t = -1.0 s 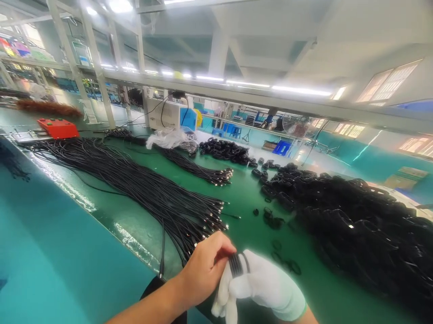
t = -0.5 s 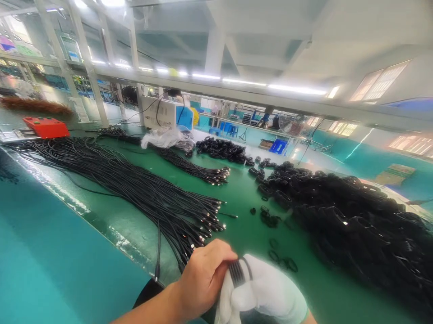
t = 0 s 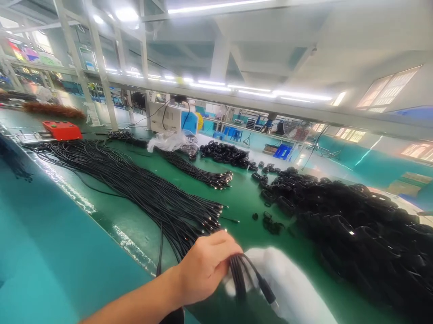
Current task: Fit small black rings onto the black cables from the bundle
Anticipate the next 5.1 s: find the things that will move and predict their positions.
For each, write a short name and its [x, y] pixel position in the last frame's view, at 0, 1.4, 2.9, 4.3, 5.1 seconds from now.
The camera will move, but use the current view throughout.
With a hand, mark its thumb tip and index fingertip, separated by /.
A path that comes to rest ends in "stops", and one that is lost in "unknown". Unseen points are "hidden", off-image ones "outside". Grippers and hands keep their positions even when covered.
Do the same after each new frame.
coiled black cable: [240, 273] [228, 252] [266, 233] [238, 247] [254, 244]
left hand: [231, 254]/[245, 259] [226, 244]/[226, 240] [245, 227]/[241, 233] [235, 268]/[241, 242] [242, 226]/[243, 223]
right hand: [263, 253]/[231, 267] [220, 261]/[212, 254] [254, 227]/[255, 220] [230, 261]/[233, 220] [252, 257]/[238, 225]

